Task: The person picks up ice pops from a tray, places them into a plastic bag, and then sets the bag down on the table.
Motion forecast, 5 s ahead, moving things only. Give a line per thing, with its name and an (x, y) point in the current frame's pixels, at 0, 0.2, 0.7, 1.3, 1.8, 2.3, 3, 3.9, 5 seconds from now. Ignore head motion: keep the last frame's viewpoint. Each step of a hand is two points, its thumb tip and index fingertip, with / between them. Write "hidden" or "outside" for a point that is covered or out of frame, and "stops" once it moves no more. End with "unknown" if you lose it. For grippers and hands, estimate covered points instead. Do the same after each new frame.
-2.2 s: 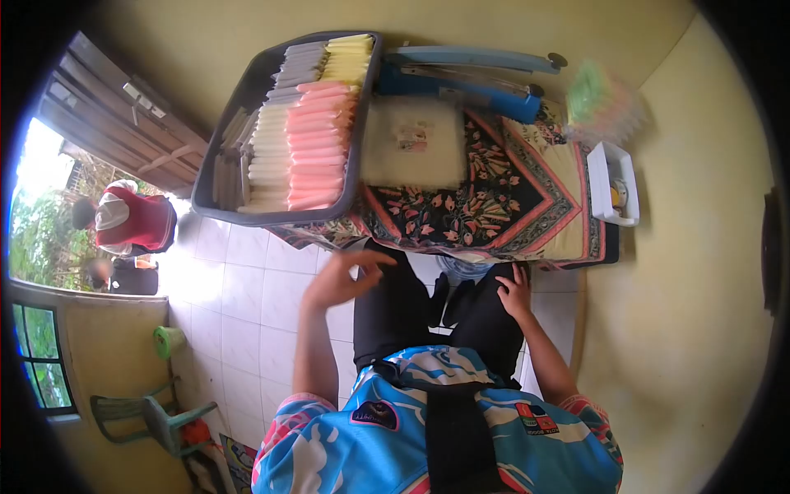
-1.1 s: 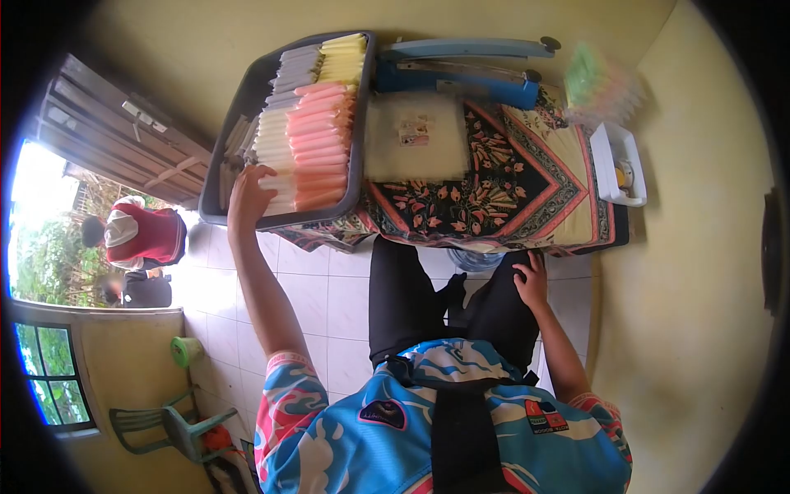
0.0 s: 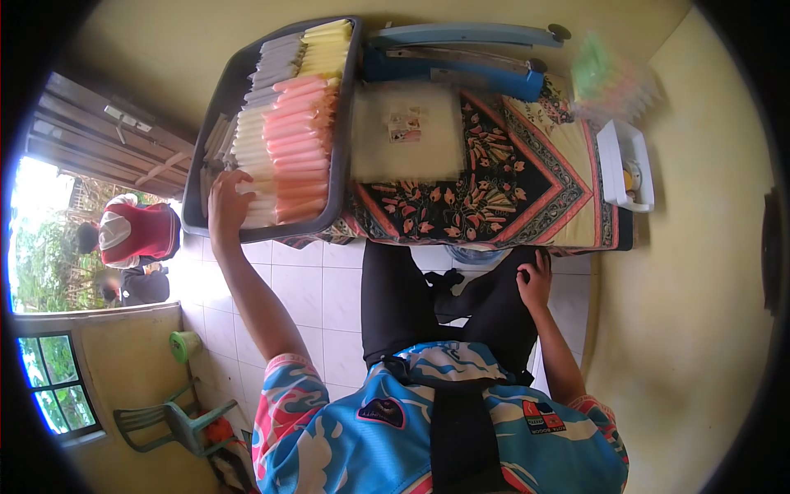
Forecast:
single white ice pop: (254, 188) (253, 187) (253, 190) (254, 185) (251, 187) (218, 188) (250, 206) stops
left hand: (250, 197)/(246, 181) (249, 197)/(243, 180) (247, 197)/(238, 183) (247, 193)/(237, 177) (246, 196)/(240, 182) (206, 185)/(208, 178) (237, 211)/(234, 201) (217, 162)/(212, 148) (234, 191)/(222, 183)

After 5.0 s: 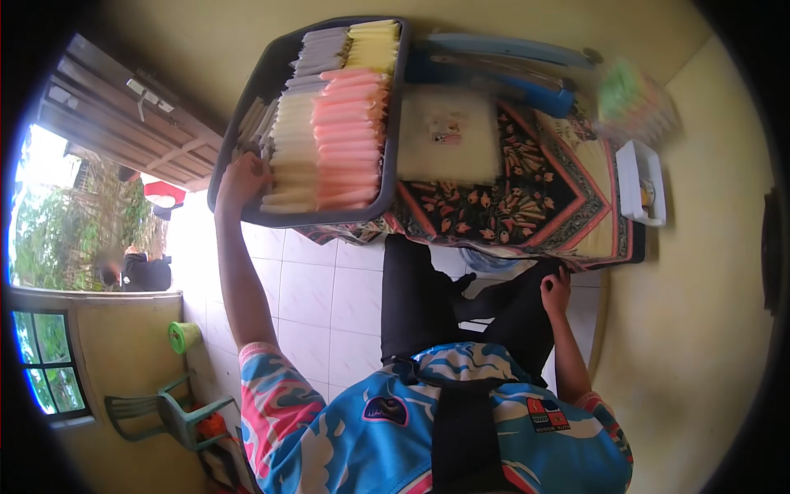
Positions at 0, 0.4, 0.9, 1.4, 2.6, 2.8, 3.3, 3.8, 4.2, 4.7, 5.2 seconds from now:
clear plastic bag with label: (447, 135) (447, 135) (447, 135) (451, 135) (500, 179) (504, 199) (505, 205) (521, 176) (509, 183) (527, 170) (517, 178)
left hand: (268, 176)/(256, 167) (248, 178)/(241, 162) (283, 178)/(281, 164) (474, 195)/(481, 177) (497, 212)/(495, 212) (504, 244)/(501, 236) (505, 246)/(501, 238) (505, 216)/(514, 213) (496, 216)/(501, 215) (505, 230)/(507, 200) (506, 236)/(507, 222)
right hand: (543, 282)/(545, 280) (543, 282)/(545, 280) (544, 282)/(546, 280) (545, 283)/(548, 281) (523, 259)/(518, 255) (528, 231)/(517, 231) (530, 229)/(523, 235) (535, 222)/(528, 224) (551, 224)/(559, 222) (271, 183)/(255, 184) (257, 185)/(252, 185)

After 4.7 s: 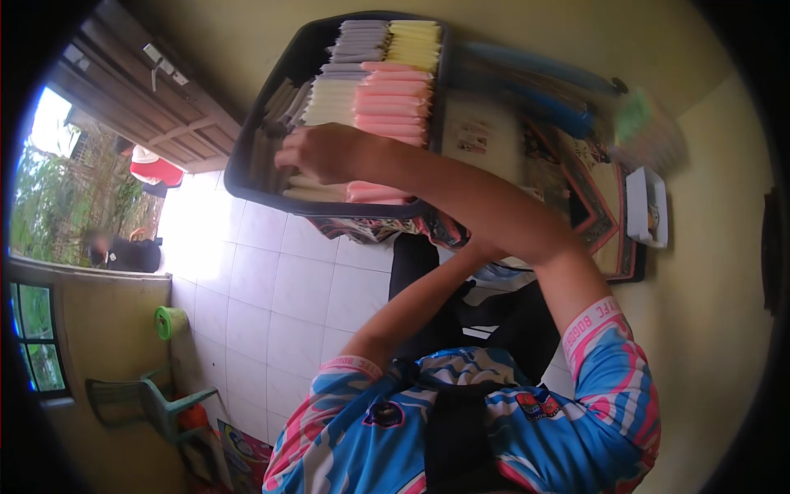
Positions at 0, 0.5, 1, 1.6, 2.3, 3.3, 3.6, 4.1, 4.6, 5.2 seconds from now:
clear plastic bag with label: (547, 185) (534, 192) (534, 191) (531, 178) (541, 198) (550, 199) (550, 199) (550, 199) (545, 203) (569, 224)
bunch of grey-brown ice pops: (279, 163) (275, 165) (274, 160) (507, 191) (550, 258) (553, 254) (572, 257) (557, 274) (563, 274) (578, 272)
left hand: (525, 241)/(529, 212) (523, 246)/(525, 233) (522, 242)/(525, 226) (516, 242)/(520, 228) (525, 227)/(526, 222) (545, 240)/(541, 223) (552, 246)/(558, 237) (532, 287)/(549, 282) (509, 244)/(513, 239) (543, 245)/(540, 239)
right hand: (305, 167)/(287, 166) (279, 169)/(273, 168) (271, 160)/(269, 158) (505, 203)/(491, 195) (546, 264)/(537, 254) (545, 259)/(539, 247) (561, 254)/(552, 244) (555, 272)/(543, 267) (559, 274)/(551, 270) (570, 276)/(571, 263)

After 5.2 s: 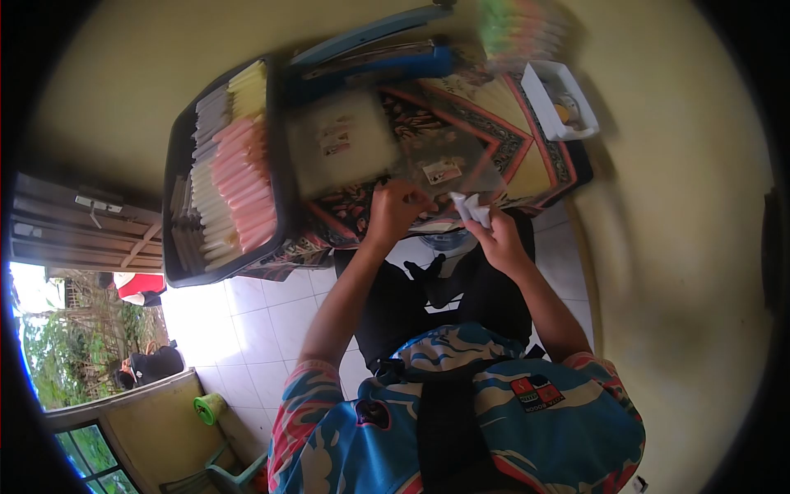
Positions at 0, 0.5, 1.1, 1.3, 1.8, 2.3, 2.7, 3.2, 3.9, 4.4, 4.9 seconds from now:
clear plastic bag with label: (449, 168) (455, 174) (452, 150) (450, 149) (464, 147) (456, 143) (456, 143) (453, 140) (450, 139) stops
bunch of grey-brown ice pops: (473, 214) (467, 210) (442, 158) (440, 156) (444, 151) (431, 148) (427, 148) (424, 144) (419, 145) stops
left hand: (428, 204)/(422, 200) (458, 204)/(460, 198) (438, 194)/(439, 186) (429, 193)/(430, 185) (437, 188)/(437, 184) (432, 185)/(431, 182) stops
right hand: (469, 221)/(467, 207) (464, 204)/(456, 202) (419, 164)/(433, 151) (424, 166)/(442, 150) (437, 166)/(452, 142) (424, 159)/(446, 139) (427, 165)/(442, 147) (420, 163)/(431, 139) (417, 153)/(429, 125) (419, 146)/(428, 130) (427, 149)/(431, 131)

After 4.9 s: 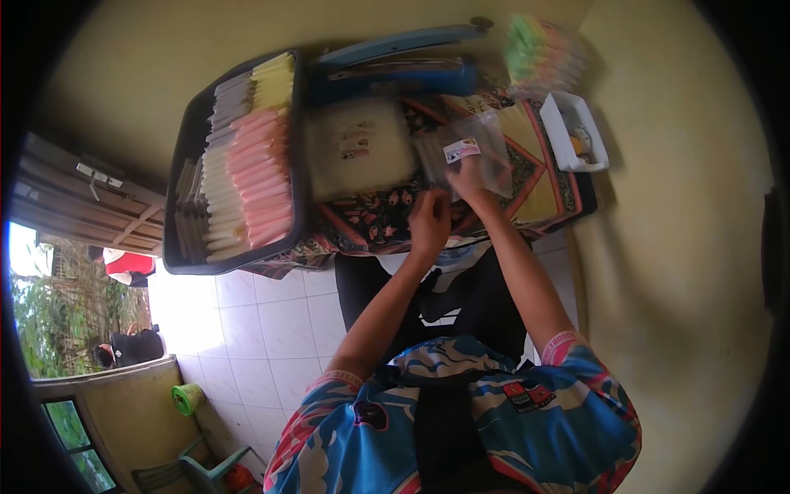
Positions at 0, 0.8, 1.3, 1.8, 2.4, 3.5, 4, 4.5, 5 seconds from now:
clear plastic bag with label: (464, 154) (463, 159) (461, 160) (451, 166) stops
bunch of white ice pops: hidden hidden (227, 227) (227, 227) (226, 234) (209, 225) (223, 235) stops
right hand: (444, 165)/(449, 148) (449, 180)/(447, 168) (469, 211)/(461, 198) (226, 236)/(229, 232) (221, 235)/(225, 233) (215, 235)/(214, 229) (224, 240)/(219, 237) (215, 250)/(213, 246) (213, 250)/(211, 241)

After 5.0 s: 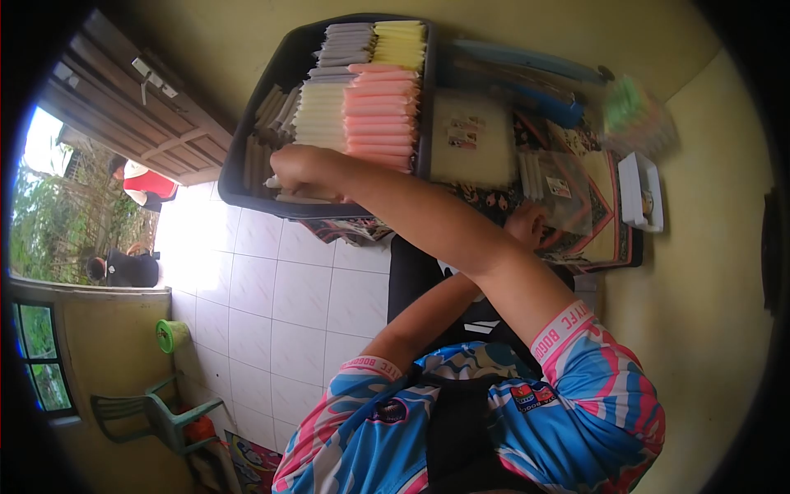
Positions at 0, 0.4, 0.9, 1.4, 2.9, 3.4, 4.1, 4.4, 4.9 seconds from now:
bunch of white ice pops: (291, 183) (402, 145) (576, 254) (562, 222) (537, 174) stops
left hand: (539, 221)/(542, 215) (543, 226)/(543, 217) (558, 224)/(557, 217) (556, 216)/(557, 213) stops
right hand: (289, 191)/(287, 181) (397, 162)/(403, 139) (578, 258)/(583, 247) (562, 236)/(569, 223) (544, 205)/(548, 185) (547, 201)/(549, 184) (553, 199)/(557, 182) stops

